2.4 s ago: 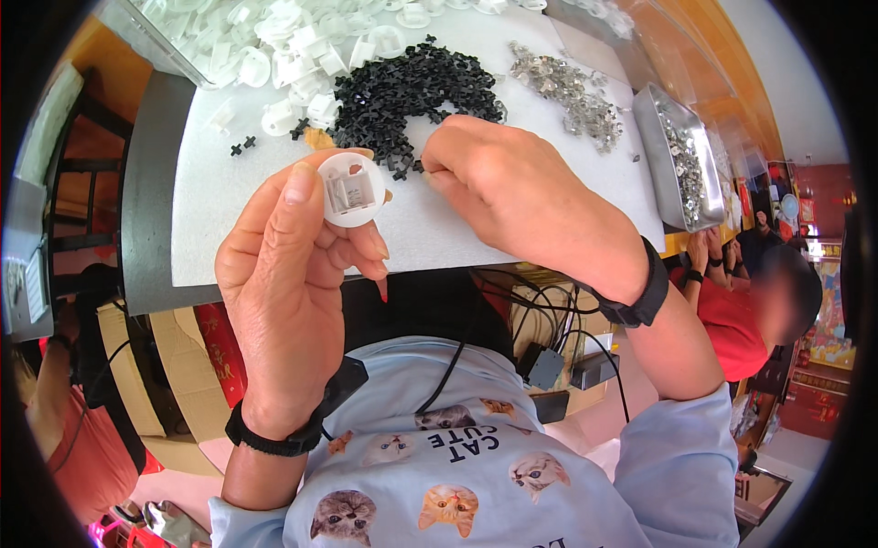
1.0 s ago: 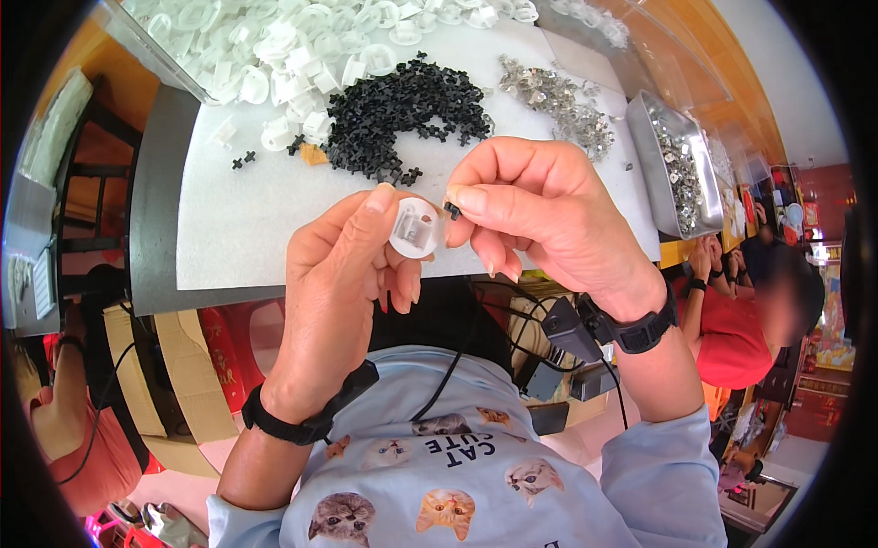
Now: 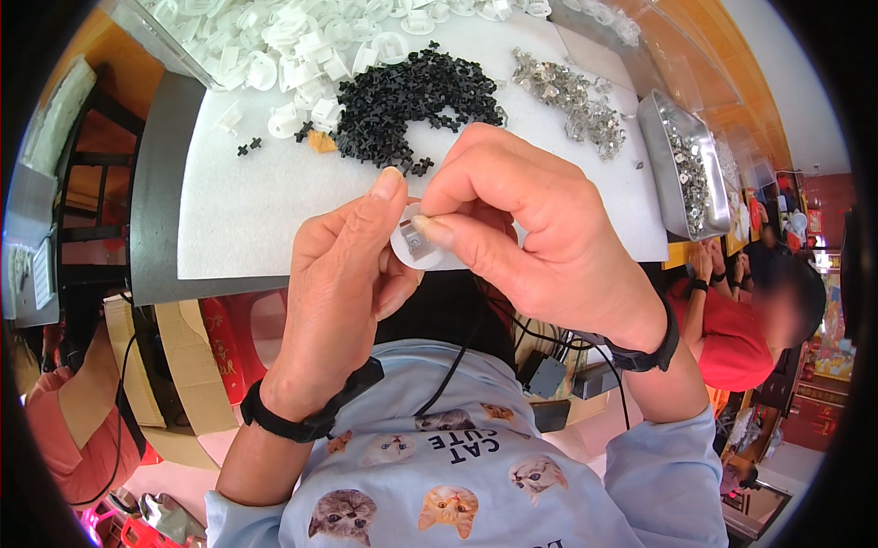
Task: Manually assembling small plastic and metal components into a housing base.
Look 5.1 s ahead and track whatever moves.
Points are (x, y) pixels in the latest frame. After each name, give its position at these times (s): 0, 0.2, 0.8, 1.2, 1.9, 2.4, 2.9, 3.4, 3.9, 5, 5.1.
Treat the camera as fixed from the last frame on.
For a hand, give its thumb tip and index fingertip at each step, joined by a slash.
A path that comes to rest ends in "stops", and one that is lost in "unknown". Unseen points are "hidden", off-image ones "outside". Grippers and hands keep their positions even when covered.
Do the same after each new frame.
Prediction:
white round plastic housing: (417, 240) (414, 241) (406, 249) (407, 253) (404, 235) (416, 231) (409, 230) (406, 221) (404, 226) (415, 234) (414, 235)
left hand: (377, 169)/(420, 240) (379, 171)/(407, 255) (366, 172)/(401, 263) (370, 177)/(399, 266) (365, 171)/(417, 240) (385, 186)/(421, 211) (378, 192)/(419, 202) (382, 222)/(414, 200) (382, 226)/(412, 206) (410, 226)/(428, 222) (408, 231)/(424, 218)
right hand: (440, 223)/(444, 217) (435, 226)/(440, 218) (429, 234)/(425, 217) (429, 239)/(421, 225) (439, 229)/(430, 205) (433, 212)/(458, 232) (413, 218)/(444, 242) (416, 220)/(446, 241) (415, 226)/(443, 238) (430, 249)/(455, 259) (429, 248)/(453, 259)

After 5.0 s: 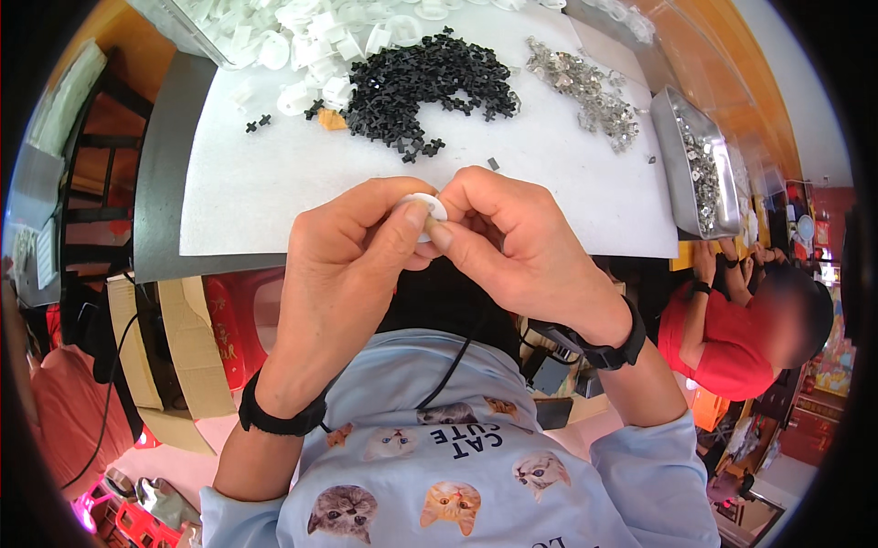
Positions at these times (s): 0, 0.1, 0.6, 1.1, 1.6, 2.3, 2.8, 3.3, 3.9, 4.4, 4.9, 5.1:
white round plastic housing: (424, 214) (423, 215) (422, 218) (429, 218) (435, 220) (454, 190) (440, 213) (451, 185) hidden hidden hidden hidden
black cross-shaped plastic piece: hidden hidden (417, 211) (426, 213) (434, 200) (449, 180) hidden hidden hidden hidden hidden hidden
white round plastic housing: hidden hidden hidden hidden hidden hidden hidden hidden hidden hidden (408, 40) (411, 118)
left hand: (419, 205)/(438, 203) (418, 209)/(433, 199) (405, 218)/(432, 196) (413, 217)/(436, 206) (423, 218)/(433, 205) (431, 194)/(452, 153) (425, 197)/(450, 185) (439, 189)/(441, 170) (429, 174)/(437, 170) (432, 181)/(440, 178) (396, 143)/(424, 151) (361, 111)/(414, 123)
right hand: (440, 229)/(465, 241) (438, 229)/(463, 241) (440, 227)/(459, 238) (440, 228)/(458, 238) (438, 229)/(459, 240) (469, 201)/(490, 215) (448, 218)/(473, 232) (475, 188)/(490, 199) outside (424, 38)/(419, 30) (450, 59)/(437, 48) (458, 145)/(432, 120)

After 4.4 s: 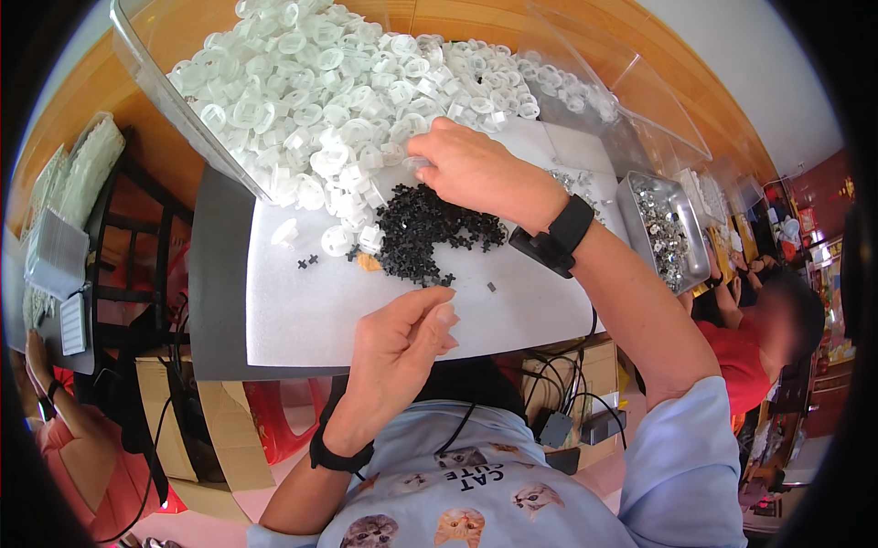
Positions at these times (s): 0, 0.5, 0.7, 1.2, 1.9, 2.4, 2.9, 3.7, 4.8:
white round plastic housing: hidden (420, 196) (430, 268) (429, 289) (443, 305) (455, 305) (456, 303) (456, 312) (456, 314)
small metal clip: hidden hidden hidden hidden hidden hidden (571, 244) (462, 317) (463, 320)
left hand: (448, 309)/(451, 299) (423, 289)/(438, 282) (397, 269)/(429, 262) (420, 288)/(425, 266) (434, 312)/(434, 276) (441, 299)/(454, 286) (442, 298)/(455, 285) (435, 288)/(460, 298) (438, 292)/(463, 301)
right hand: (426, 176)/(421, 166) (453, 211)/(442, 201) (465, 283)/(446, 271) (466, 297)/(471, 288) (459, 315)/(464, 327) (582, 238)/(577, 235) (584, 246)/(585, 246) (490, 315)/(486, 311) (484, 331)/(484, 324)

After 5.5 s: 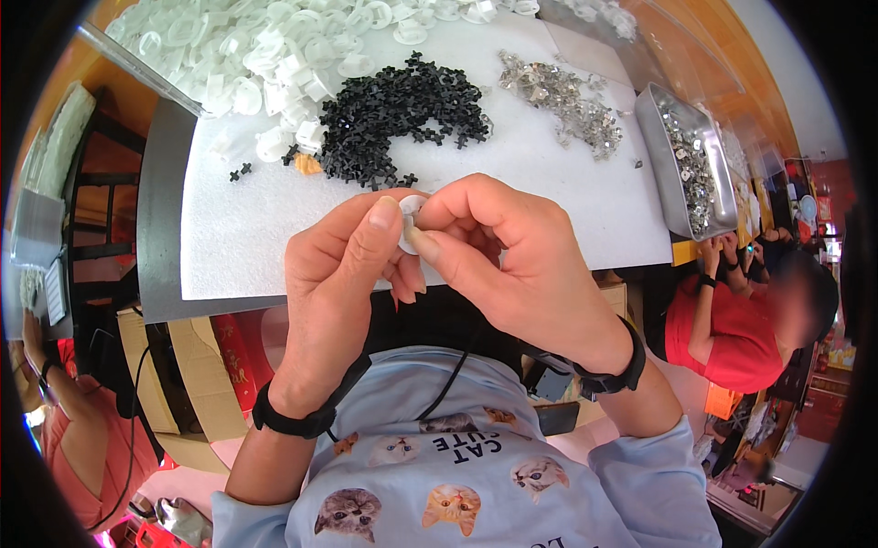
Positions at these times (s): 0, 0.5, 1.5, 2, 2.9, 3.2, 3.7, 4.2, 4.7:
white round plastic housing: (410, 223) (412, 212) (417, 212) (372, 203) (292, 212) (294, 212) (333, 213) (343, 214) (347, 212)
small metal clip: (409, 226) hidden hidden (372, 207) (292, 216) (295, 216) (333, 216) (343, 216) (347, 215)
left hand: (383, 204)/(422, 202) (397, 211)/(424, 199) (409, 213)/(426, 196) (328, 187)/(388, 183) (243, 208)/(302, 187) (244, 210)/(304, 188) (282, 204)/(344, 187) (296, 201)/(355, 188) (299, 200)/(358, 187)
right hand: (432, 242)/(428, 235) (422, 229)/(424, 230) (424, 230)/(429, 237) (474, 162)/(456, 137) (434, 165)/(408, 156) (421, 181)/(397, 164) (463, 170)/(446, 163) (469, 176)/(452, 168) (448, 169)/(443, 164)

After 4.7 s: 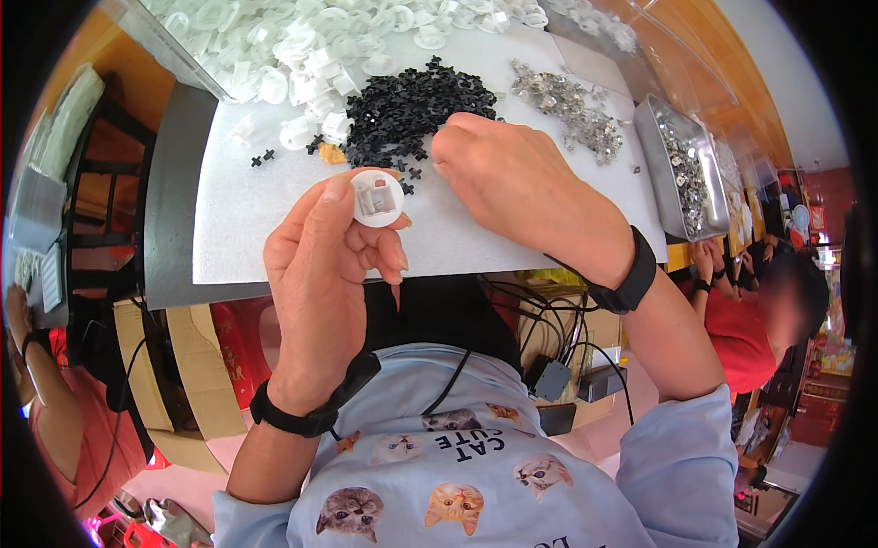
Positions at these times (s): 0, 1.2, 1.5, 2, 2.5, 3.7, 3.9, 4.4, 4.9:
white round plastic housing: (376, 199) (414, 248) (403, 255) (401, 258) (400, 258) (425, 219) stops
small metal clip: (376, 201) (416, 251) (404, 258) (402, 261) (399, 262) (427, 231) (426, 232) (418, 233) hidden
left hand: (331, 183)/(386, 177) (375, 194)/(414, 253) (370, 191)/(410, 253) (364, 188)/(407, 254) (368, 193)/(409, 242) (407, 228)/(433, 196) (408, 227)/(434, 198) (399, 224)/(423, 200) (407, 221)/(433, 201)
right hand: (464, 168)/(458, 163) (431, 222)/(436, 224) (418, 232)/(418, 227) (418, 233)/(417, 227) (396, 241)/(418, 224) (440, 218)/(470, 239) (442, 218)/(467, 239) (431, 221)/(455, 237) (437, 225)/(458, 240)

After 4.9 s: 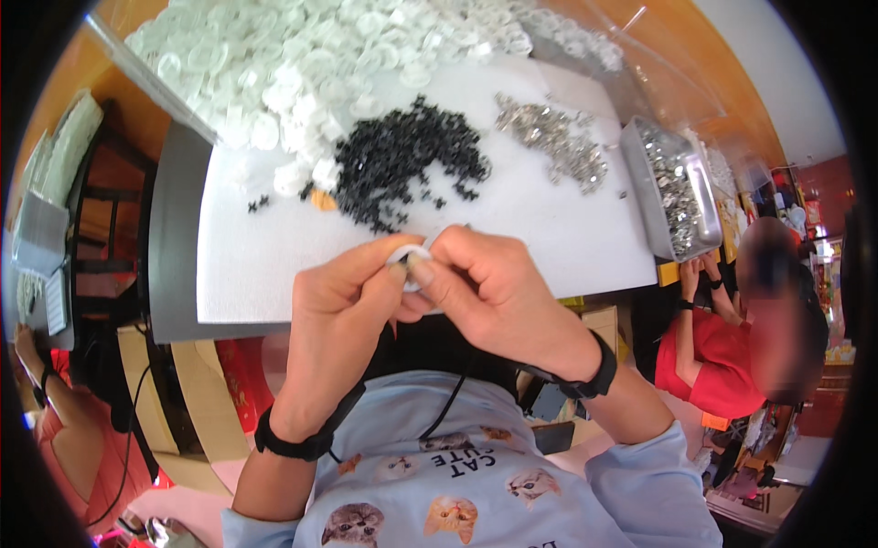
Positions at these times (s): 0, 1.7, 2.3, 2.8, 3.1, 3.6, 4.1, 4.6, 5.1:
white round plastic housing: hidden hidden (447, 61) (462, 75) (463, 75) (425, 172) (460, 205) (415, 203) (429, 228)
right hand: (423, 270)/(444, 282) (423, 46)/(422, 24) (459, 72)/(453, 60) (469, 80)/(466, 70) (470, 87)/(466, 74) (477, 182)/(463, 140) (487, 187)/(493, 203) (546, 177)/(543, 172) (566, 207)/(557, 194)

